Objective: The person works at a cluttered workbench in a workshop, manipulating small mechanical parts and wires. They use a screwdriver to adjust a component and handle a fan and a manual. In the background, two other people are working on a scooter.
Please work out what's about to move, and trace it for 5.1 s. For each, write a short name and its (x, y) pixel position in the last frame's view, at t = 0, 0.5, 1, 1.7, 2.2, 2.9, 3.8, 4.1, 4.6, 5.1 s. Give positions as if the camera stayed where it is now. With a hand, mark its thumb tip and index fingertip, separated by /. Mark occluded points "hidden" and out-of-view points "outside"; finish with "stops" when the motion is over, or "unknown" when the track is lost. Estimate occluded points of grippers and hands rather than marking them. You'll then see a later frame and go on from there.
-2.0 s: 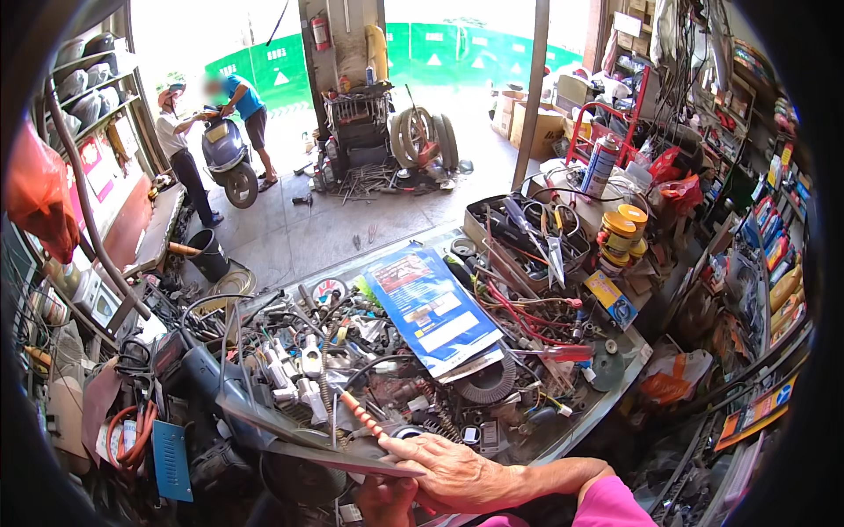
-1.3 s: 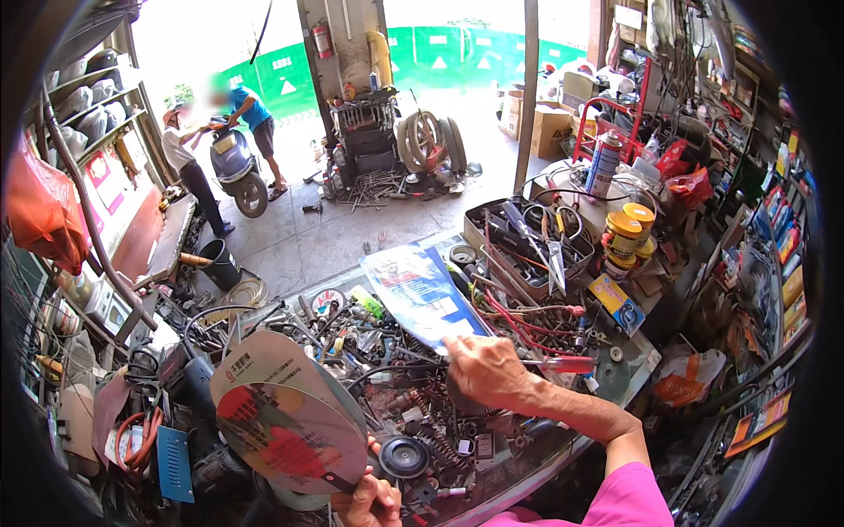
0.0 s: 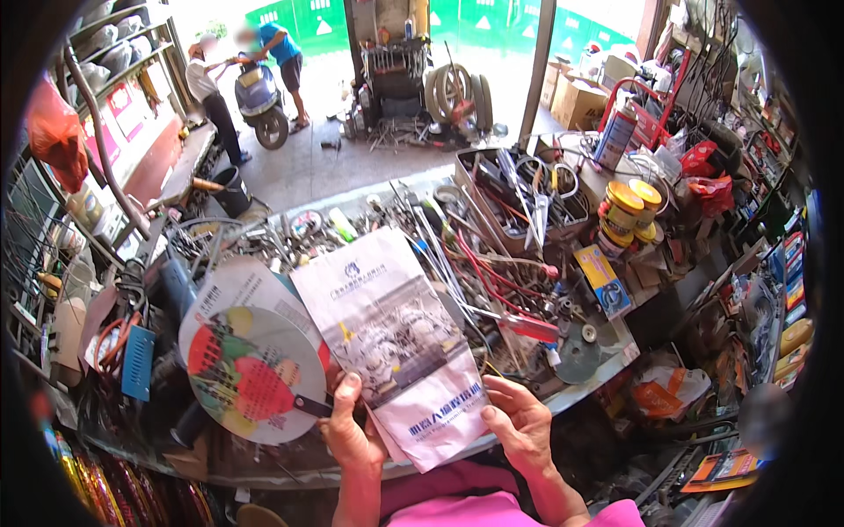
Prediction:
bunch of printed plastic hand fans: (253, 356) (278, 364) (273, 360) (268, 355) (262, 358) (272, 368) (320, 370) (288, 371) (299, 381) (327, 370)
blue and white folded brochure: (393, 345) (420, 358) (415, 365) (412, 361) (409, 362) (413, 347) (191, 216) (103, 296) (107, 336) (107, 336)
left hand: (349, 379)/(333, 360) (364, 377)/(362, 367) (350, 378)/(362, 370) (337, 383)/(344, 373) (346, 381)/(350, 376) (378, 383)/(377, 375) (332, 427)/(354, 434) (303, 440)/(325, 449) (303, 443)/(325, 457) (357, 434)/(384, 454)
right hand: (484, 411)/(487, 378) (496, 413)/(493, 380) (488, 429)/(492, 388) (481, 456)/(492, 402) (469, 464)/(492, 394) (514, 387)/(506, 372) (255, 290)/(210, 260) (117, 314)/(96, 301) (146, 387)/(128, 360) (241, 392)/(215, 342)

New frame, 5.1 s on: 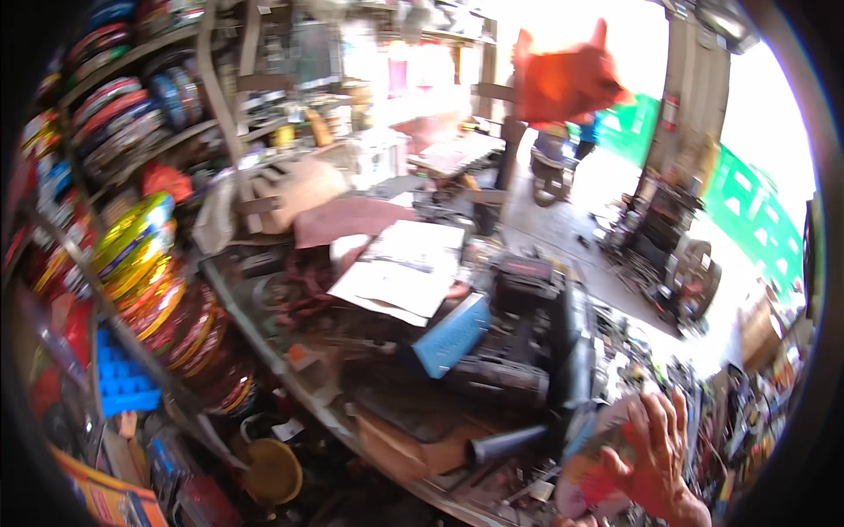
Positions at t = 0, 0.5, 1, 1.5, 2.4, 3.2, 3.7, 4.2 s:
bunch of printed plastic hand fans: (600, 461) (622, 449) (680, 486) (698, 488) (722, 474) (694, 461) (685, 462) (726, 484)
left hand: (581, 518)/outside (626, 508)/(633, 510) outside outside (682, 520)/(679, 495) (658, 495)/(662, 480) (661, 499)/(659, 485) outside/(703, 507)
right hand: (606, 456)/(639, 412) outside/(659, 512) outside unknown

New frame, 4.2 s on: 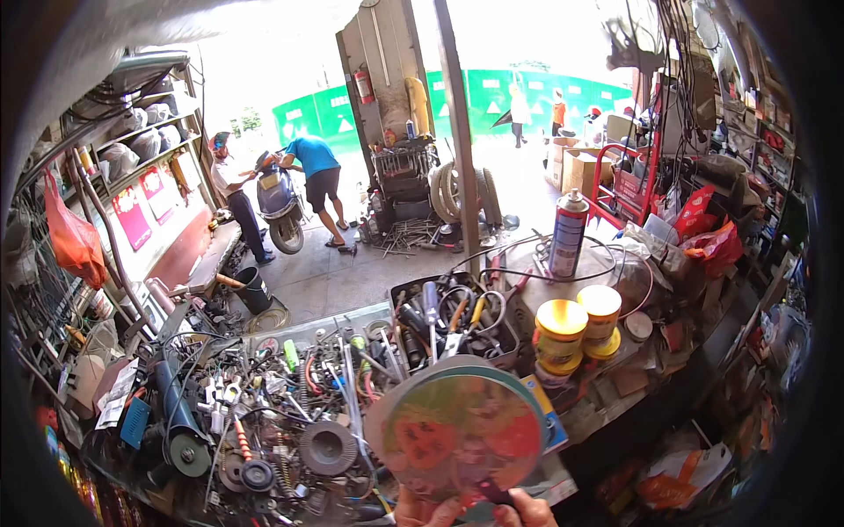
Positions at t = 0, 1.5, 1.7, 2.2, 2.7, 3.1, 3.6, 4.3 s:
bunch of printed plastic hand fans: (458, 428) (746, 288) (759, 295) (746, 320) (758, 292) (773, 284) (774, 277) (768, 241)
left hand: (455, 498)/(436, 471) (684, 402)/(678, 391) (687, 379)/(682, 370) (693, 377)/(687, 373) (730, 329)/(727, 330) (745, 307)/(742, 310) (750, 301)/(747, 304) (763, 275)/(760, 278)
right hand: (499, 505)/(494, 497) (729, 334)/(726, 337) (741, 336)/(738, 337) (737, 341)/(734, 344) (754, 307)/(752, 307) (763, 293)/(760, 294) (767, 287)/(764, 287) (766, 253)/(766, 255)

